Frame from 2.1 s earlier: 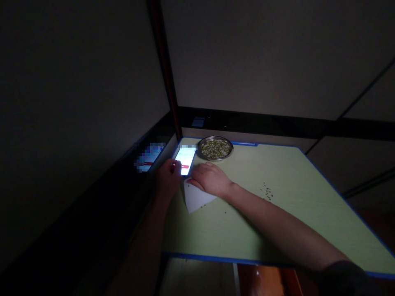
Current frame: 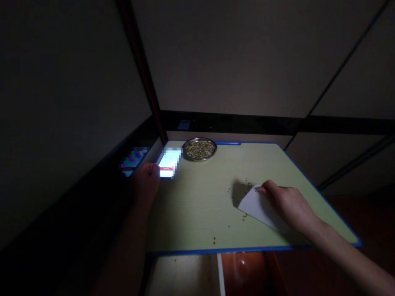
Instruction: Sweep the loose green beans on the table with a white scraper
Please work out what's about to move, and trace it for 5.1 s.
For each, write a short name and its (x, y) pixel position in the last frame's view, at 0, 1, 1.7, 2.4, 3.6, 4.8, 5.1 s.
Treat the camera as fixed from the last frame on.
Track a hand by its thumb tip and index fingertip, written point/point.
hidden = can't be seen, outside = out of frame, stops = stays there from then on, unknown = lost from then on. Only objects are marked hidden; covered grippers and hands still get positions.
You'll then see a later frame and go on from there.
white scraper: (262, 207) (229, 211) (222, 228) (225, 226) (233, 238) (254, 232) (291, 188)
left hand: (156, 167)/(158, 170) (160, 167)/(161, 169) (161, 167)/(162, 169) (161, 168)/(161, 169) (161, 168)/(162, 169) (163, 168)/(163, 169) (166, 170)/(166, 171)
right hand: (260, 190)/(264, 193) (221, 194)/(230, 194) (215, 220)/(226, 214) (221, 222)/(235, 216) (235, 237)/(248, 230) (245, 214)/(255, 214) (297, 172)/(301, 180)

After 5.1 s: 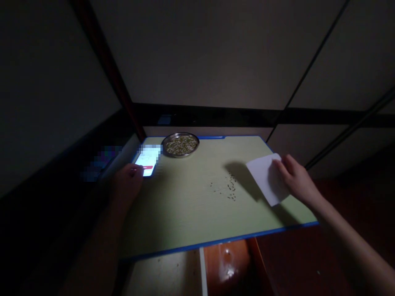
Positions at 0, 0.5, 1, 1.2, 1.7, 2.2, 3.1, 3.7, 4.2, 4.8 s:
white scraper: (269, 178) (242, 183) (231, 180) (230, 176) (221, 178) (193, 181) (250, 172) (250, 181) (235, 182) (218, 183)
loose green beans: (231, 188) (229, 188) (215, 188) (216, 188) (215, 199) (226, 191) (241, 181) (239, 181) hidden hidden
right hand: (273, 163)/(278, 170) (245, 168)/(245, 171) (234, 164)/(234, 166) (233, 162)/(234, 164) (224, 162)/(225, 164) (195, 164)/(198, 165) (254, 157)/(256, 160) (245, 164)/(245, 159) unknown

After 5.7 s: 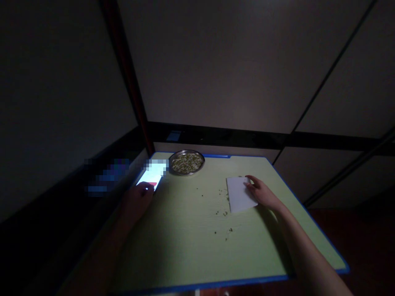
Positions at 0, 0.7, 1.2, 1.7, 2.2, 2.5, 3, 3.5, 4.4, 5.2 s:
white scraper: (241, 194) (235, 197) (243, 198) (239, 191) (248, 195) (245, 191) (213, 188) (229, 193) (250, 194) (247, 194)
loose green beans: (225, 201) (220, 203) (225, 200) (221, 208) (231, 205) (223, 207) (221, 214) stops
right hand: (245, 183)/(244, 178) (241, 183)/(239, 178) (248, 186)/(247, 180) (246, 181)/(245, 176) (255, 184)/(252, 179) (252, 181)/(250, 176) (222, 177)/(220, 173) (237, 183)/(234, 179) (259, 185)/(256, 180) (256, 185)/(253, 180)

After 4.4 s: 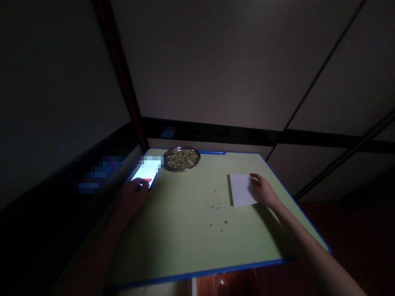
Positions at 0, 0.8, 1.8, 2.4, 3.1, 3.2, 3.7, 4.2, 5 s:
white scraper: (244, 189) (241, 189) (245, 189) (262, 188) (257, 194) (255, 194) (262, 198) (260, 173) (263, 209)
loose green beans: (217, 208) (217, 207) (218, 208) (241, 201) (242, 200) (240, 201) (220, 212) (220, 212) (247, 206)
right hand: (253, 180)/(250, 175) (249, 181)/(247, 176) (253, 181)/(250, 176) (270, 176)/(268, 179) (265, 185)/(263, 189) (264, 184)/(262, 189) (270, 187)/(268, 192) (269, 176)/(266, 169) (281, 218)/(260, 208)

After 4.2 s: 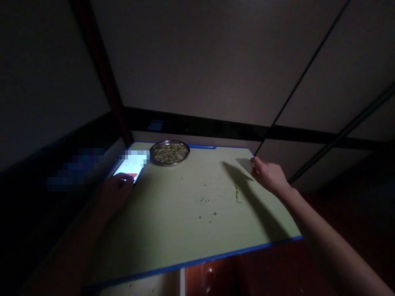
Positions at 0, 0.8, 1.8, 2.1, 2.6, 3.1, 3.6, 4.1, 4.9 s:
white scraper: (248, 167) (250, 201) (258, 209) (258, 210) (252, 208) (249, 204) (253, 213) (253, 214) (251, 219)
loose green beans: (236, 195) (235, 198) (230, 211) (230, 211) (229, 211) stops
right hand: (256, 170)/(253, 163) (266, 209)/(247, 200) (266, 209)/(261, 203) (266, 209)/(260, 203) (261, 207)/(253, 199) (258, 203)/(250, 195) (263, 211)/(252, 199) (264, 212)/(253, 198) (261, 218)/(247, 209)

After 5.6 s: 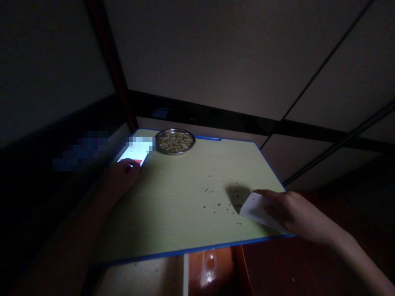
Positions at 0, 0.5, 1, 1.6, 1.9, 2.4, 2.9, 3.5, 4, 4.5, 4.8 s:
white scraper: (259, 210) (258, 227) (263, 230) (272, 224) (267, 184) (257, 194) (252, 198) (254, 200) (250, 196) (253, 192) (264, 198)
right hand: (270, 209)/(253, 196) (259, 208)/(244, 187) (264, 213)/(249, 193) (273, 202)/(262, 187) (272, 184)/(266, 179) (269, 201)/(256, 194) (267, 201)/(255, 196) (261, 194)/(255, 198) (257, 191)/(251, 195) (262, 188)/(254, 188) (263, 187)/(254, 176)

